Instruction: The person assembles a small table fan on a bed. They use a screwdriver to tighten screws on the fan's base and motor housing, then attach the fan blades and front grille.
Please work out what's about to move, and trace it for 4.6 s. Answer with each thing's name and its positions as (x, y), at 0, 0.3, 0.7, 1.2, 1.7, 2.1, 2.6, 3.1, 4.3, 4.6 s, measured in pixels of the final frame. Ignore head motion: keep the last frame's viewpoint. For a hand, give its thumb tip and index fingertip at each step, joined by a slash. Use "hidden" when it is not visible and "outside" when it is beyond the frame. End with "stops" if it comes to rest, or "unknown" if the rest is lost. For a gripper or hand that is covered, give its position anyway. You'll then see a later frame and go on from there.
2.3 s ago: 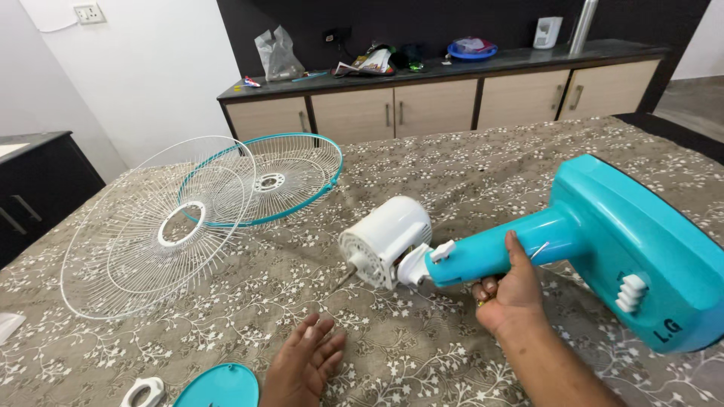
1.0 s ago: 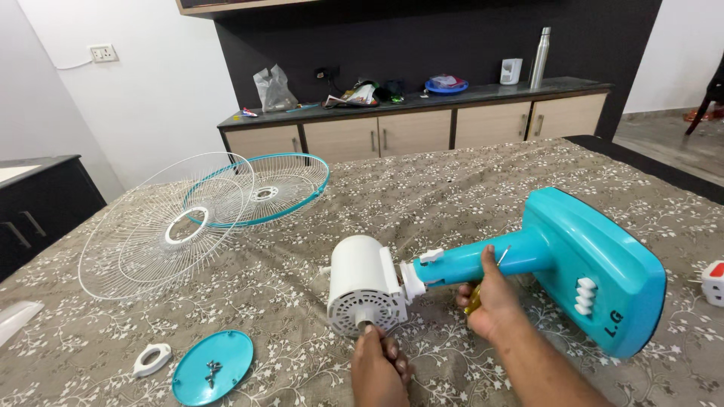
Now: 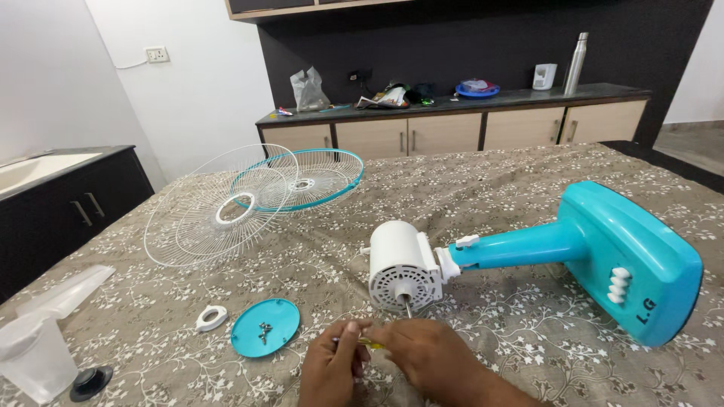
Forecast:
yellow-handled screwdriver: (369, 344) (312, 300) (343, 309) (343, 315) stops
left hand: (352, 325)/(368, 327) (301, 312)/(305, 307) (331, 319)/(324, 309) (272, 332)/(259, 332) (267, 329)/(256, 337) (341, 332)/(337, 333) (279, 313)/(272, 311) (274, 328)/(266, 331) (270, 328)/(268, 325) (265, 329)/(259, 333)
right hand: (386, 357)/(370, 332) (404, 338)/(411, 307) (404, 336)/(411, 303) (405, 338)/(418, 299) (407, 336)/(420, 298) (404, 334)/(421, 307) (400, 343)/(411, 337) (375, 374)/(372, 353) (376, 367)/(377, 343) (377, 366)/(377, 344)

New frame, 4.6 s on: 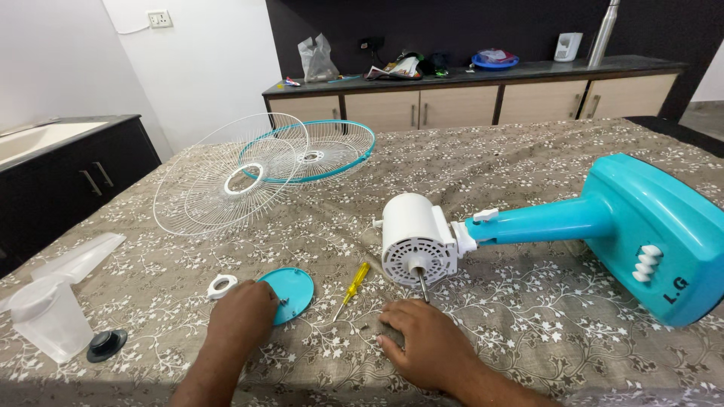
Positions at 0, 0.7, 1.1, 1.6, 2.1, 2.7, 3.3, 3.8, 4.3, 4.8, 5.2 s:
left hand: (273, 302)/(267, 306) (306, 284)/(306, 280) (277, 306)/(276, 295) (285, 300)/(276, 302) (336, 299)/(330, 297) (318, 291)/(318, 291) (368, 330)/(365, 321) (310, 286)/(308, 282) (362, 288)/(354, 278) (416, 273)/(431, 286) (414, 267)/(424, 275)
right hand: (385, 341)/(386, 320) (384, 343)/(385, 321) (385, 345)/(387, 323) (386, 345)/(385, 323) (389, 335)/(386, 327) (390, 336)/(388, 329) (406, 335)/(394, 323) (405, 340)/(403, 339) (411, 353)/(406, 341) (466, 298)/(458, 299) (462, 288)/(470, 239)

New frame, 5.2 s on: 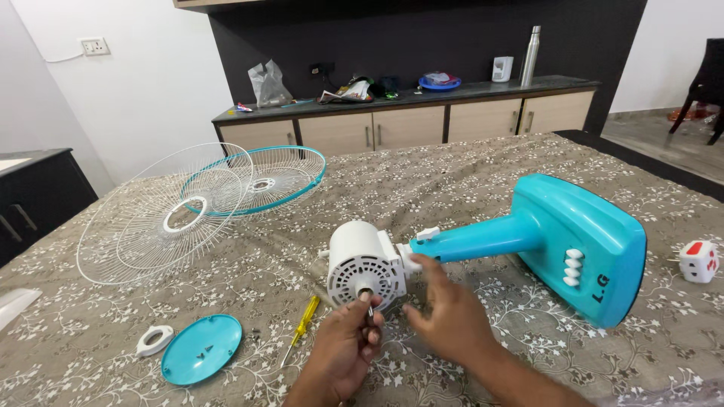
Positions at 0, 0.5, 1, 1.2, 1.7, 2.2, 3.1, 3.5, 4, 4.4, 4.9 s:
left hand: (362, 297)/(374, 305) (367, 296)/(384, 308) (368, 302)/(382, 310) (370, 304)/(380, 315) (373, 307)/(385, 320) (372, 305)/(382, 322) (371, 303)/(384, 313) stops
right hand: (413, 315)/(418, 263) (372, 301)/(365, 242) (371, 303)/(358, 254) (372, 306)/(358, 252) (399, 303)/(390, 251) (395, 282)/(393, 278) (366, 280)/(370, 277) (363, 282)/(369, 278) (358, 282)/(369, 279) (359, 280)/(370, 273) (362, 278)/(367, 273)

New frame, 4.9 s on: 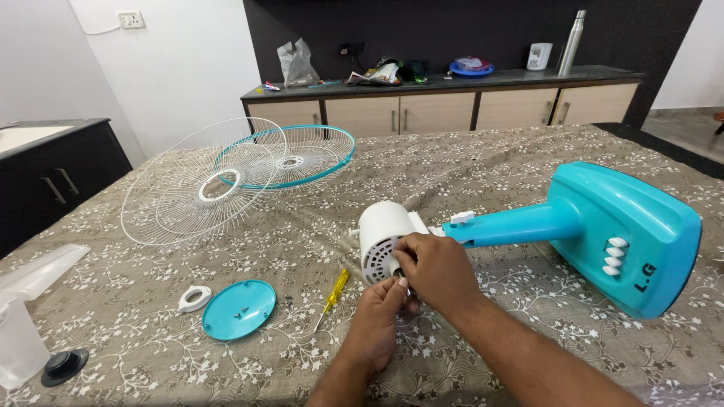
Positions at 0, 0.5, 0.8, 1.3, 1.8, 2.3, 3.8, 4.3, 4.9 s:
yellow-handled screwdriver: (331, 298) (331, 298) (331, 298) (331, 298) (331, 298) (331, 298) hidden (480, 276) (456, 290)
right hand: (397, 254)/(401, 249) (398, 255)/(405, 249) (399, 255)/(406, 247) (400, 251)/(409, 246) (399, 255)/(415, 247) (409, 268)/(425, 264) (301, 305)/(294, 302) (471, 233)/(463, 240) (452, 301)/(454, 266)

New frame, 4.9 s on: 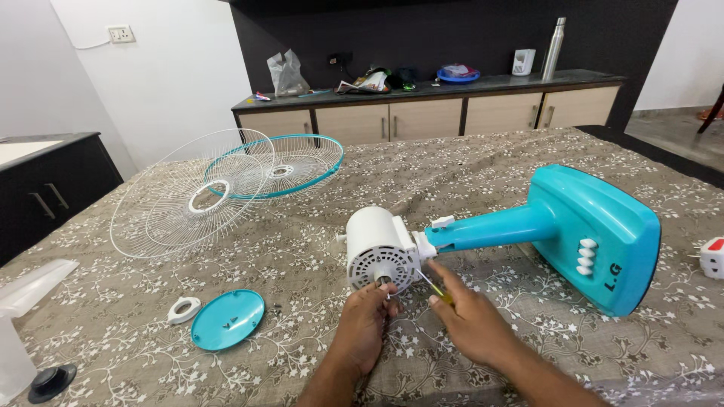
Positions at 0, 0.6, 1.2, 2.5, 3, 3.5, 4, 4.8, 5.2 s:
yellow-handled screwdriver: (439, 292) (406, 285) (404, 281) (395, 283) (394, 277) (452, 264) (432, 251) (423, 250) (424, 246)
left hand: (383, 288)/(395, 293) (389, 287)/(397, 293) (390, 287)/(399, 294) (389, 289)/(402, 297) (390, 286)/(398, 295) (413, 283)/(424, 301) (395, 294)/(420, 301) (404, 297)/(416, 314) (404, 302)/(412, 324)
right hand: (435, 302)/(437, 268) (409, 296)/(403, 272) (404, 291)/(422, 292) (398, 283)/(396, 299) (401, 284)/(398, 296) (423, 275)/(438, 259) (402, 266)/(423, 255) (397, 263)/(413, 251) (396, 260)/(414, 247)

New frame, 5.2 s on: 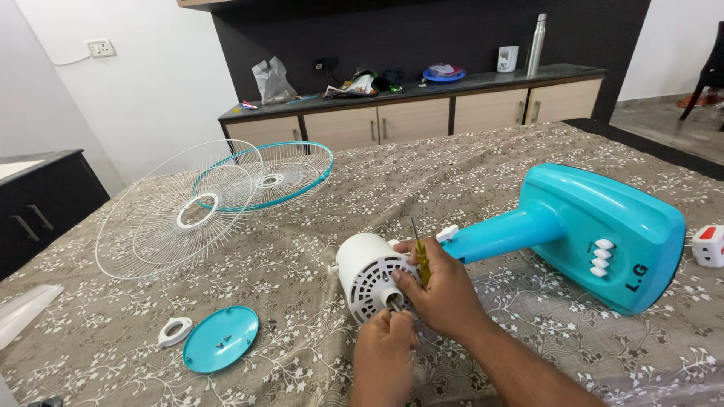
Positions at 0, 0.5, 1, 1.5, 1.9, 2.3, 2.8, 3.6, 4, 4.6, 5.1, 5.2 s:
yellow-handled screwdriver: (421, 254) (416, 268) (415, 265) (416, 267) (416, 267) (414, 257) (417, 244) (419, 246) (416, 254) (413, 252) (415, 260) (415, 260)
left hand: (403, 314)/(412, 336) (401, 312)/(413, 333) (402, 315)/(409, 340) (403, 318)/(409, 342) (405, 321)/(410, 342) (405, 324)/(410, 343) (402, 328)/(410, 333) (400, 319)/(416, 329) (401, 325)/(417, 325) (404, 334)/(417, 339) (371, 328)/(357, 344) (375, 304)/(338, 276)
right hand: (393, 271)/(411, 256) (394, 281)/(393, 254) (386, 286)/(392, 255) (387, 290)/(393, 258) (385, 287)/(393, 257) (389, 286)/(413, 265) (386, 286)/(408, 258) (386, 287)/(404, 258) (387, 293)/(411, 267) (385, 298)/(405, 257) (384, 307)/(407, 260) (387, 306)/(405, 256)

